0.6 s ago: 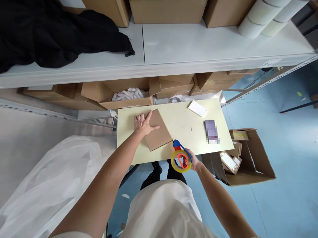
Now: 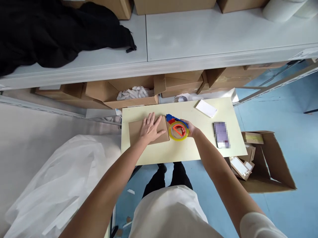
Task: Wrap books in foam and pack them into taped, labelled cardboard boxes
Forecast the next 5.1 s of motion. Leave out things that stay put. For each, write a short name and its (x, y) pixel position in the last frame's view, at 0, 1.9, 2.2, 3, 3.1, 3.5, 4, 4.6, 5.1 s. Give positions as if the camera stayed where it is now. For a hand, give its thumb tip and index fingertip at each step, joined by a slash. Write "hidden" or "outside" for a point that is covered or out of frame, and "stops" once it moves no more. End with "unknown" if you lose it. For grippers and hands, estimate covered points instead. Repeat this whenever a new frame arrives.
small brown cardboard box: (148, 131) (154, 137) (154, 137) (154, 137) (154, 137) (156, 134) (162, 142) (167, 136) (167, 134)
blue and orange tape dispenser with yellow roll: (177, 128) hidden (211, 60) (203, 26) stops
left hand: (164, 131)/(159, 116) (146, 141)/(135, 128) (150, 140)/(142, 128) (150, 143)/(132, 129) (148, 151)/(131, 134) (148, 152)/(141, 136) (146, 144)/(147, 138) (153, 135)/(154, 137) (149, 131)/(153, 134)

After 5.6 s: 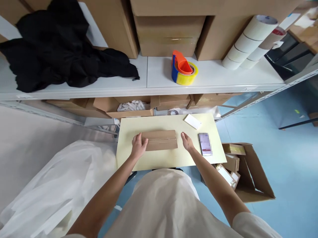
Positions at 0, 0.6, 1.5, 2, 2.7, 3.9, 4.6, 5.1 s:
white adhesive label: (192, 122) (191, 121) (190, 117) (184, 115) (180, 116) (155, 144) (150, 151) (150, 152)
left hand: (146, 139)/(141, 133) (173, 130)/(171, 125) (184, 113)/(185, 112) (194, 119)/(192, 122) (186, 112)/(184, 114) (151, 154)/(155, 153) (150, 159)/(151, 158) (151, 161)/(153, 161)
right hand: (181, 134)/(181, 133) (190, 128)/(188, 123) (194, 122)/(193, 118) (193, 121)/(191, 122) (199, 125)/(195, 126) (154, 158)/(149, 152) (156, 161)/(149, 157) (156, 164)/(150, 161)

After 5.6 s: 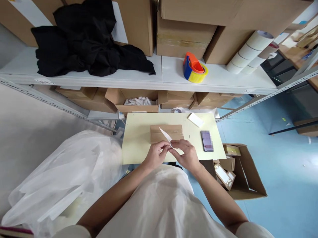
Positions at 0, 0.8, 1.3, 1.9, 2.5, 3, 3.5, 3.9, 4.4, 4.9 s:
white adhesive label: (166, 136) (174, 137) (182, 130) (174, 133) (174, 132) (179, 135) (172, 146) (168, 134) stops
white label backing paper: hidden (159, 134) (143, 104) (144, 96) hidden hidden hidden hidden hidden hidden
left hand: (170, 146)/(171, 151) (149, 132)/(148, 134) (137, 107)/(136, 108) (147, 107)/(146, 105) (172, 140)/(173, 142) (168, 136)/(166, 138) (162, 146)/(160, 147) (159, 134)/(157, 134) (159, 133)/(156, 133) (157, 133)/(151, 130)
right hand: (171, 150)/(169, 147) (183, 138)/(183, 141) (190, 135)/(189, 139) (180, 136)/(179, 139) (180, 135)/(175, 137) (193, 137)/(194, 131) (184, 141)/(184, 145) (179, 132)/(178, 134) (177, 131)/(176, 132) (178, 131)/(180, 128)

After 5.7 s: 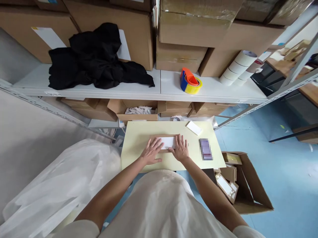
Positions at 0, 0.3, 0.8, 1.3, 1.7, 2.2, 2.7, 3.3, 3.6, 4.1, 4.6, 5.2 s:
small brown cardboard box: (165, 143) (165, 143) (165, 144) (166, 145) (163, 147) (194, 169) (238, 190) (231, 175) stops
white adhesive label: (166, 143) (166, 142) (165, 144) (166, 146) (165, 147) (219, 169) (270, 193) hidden hidden hidden hidden hidden
left hand: (163, 159)/(164, 143) (159, 160)/(162, 146) (154, 150)/(149, 138) (153, 150)/(150, 141) (151, 145)/(152, 144) (204, 158)/(199, 152) (258, 178)/(252, 170) (211, 161)/(208, 156) (167, 170)/(165, 162) outside/(76, 227) outside outside
right hand: (169, 149)/(175, 137) (165, 156)/(169, 144) (176, 152)/(179, 147) (179, 150)/(180, 146) (178, 151)/(179, 147) (238, 185)/(233, 183) (282, 216)/(286, 219) (233, 169)/(228, 166) (193, 160)/(190, 158) (108, 210)/(102, 211) outside outside

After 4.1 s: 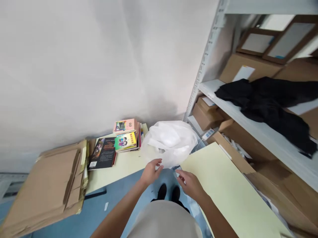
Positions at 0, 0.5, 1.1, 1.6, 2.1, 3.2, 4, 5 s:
small pink book: (125, 126) (125, 126) (127, 126) (128, 130) (125, 134) (224, 202) (244, 209) (254, 211)
left hand: (163, 165)/(164, 159) (128, 149)/(126, 144) (115, 135)/(120, 128) (112, 134)/(112, 132) (108, 140)/(108, 142) (213, 201)/(209, 198) (235, 199)/(228, 195) (245, 205)/(241, 206)
right hand: (180, 177)/(175, 171) (146, 148)/(142, 145) (126, 133)/(122, 127) (130, 134)/(124, 134) (129, 134)/(131, 126) (259, 212)/(246, 204) (280, 228)/(275, 216) (293, 227)/(282, 217)

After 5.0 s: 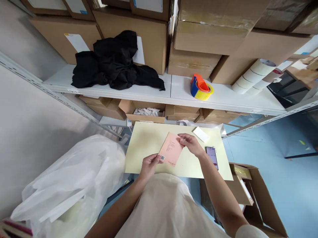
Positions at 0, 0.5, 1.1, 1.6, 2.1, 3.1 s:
small pink book: (171, 149) (176, 148) (172, 151) (173, 148) (168, 146) (164, 146)
left hand: (162, 156)/(163, 157) (165, 158)/(166, 157) (162, 158)/(163, 159) (157, 154)/(161, 153) (160, 157)/(162, 156) (157, 151)/(157, 147)
right hand: (180, 140)/(177, 138) (186, 138)/(185, 138) (181, 140)/(178, 137) (177, 135)/(178, 137) (180, 146)/(177, 143) (172, 149)/(169, 146)

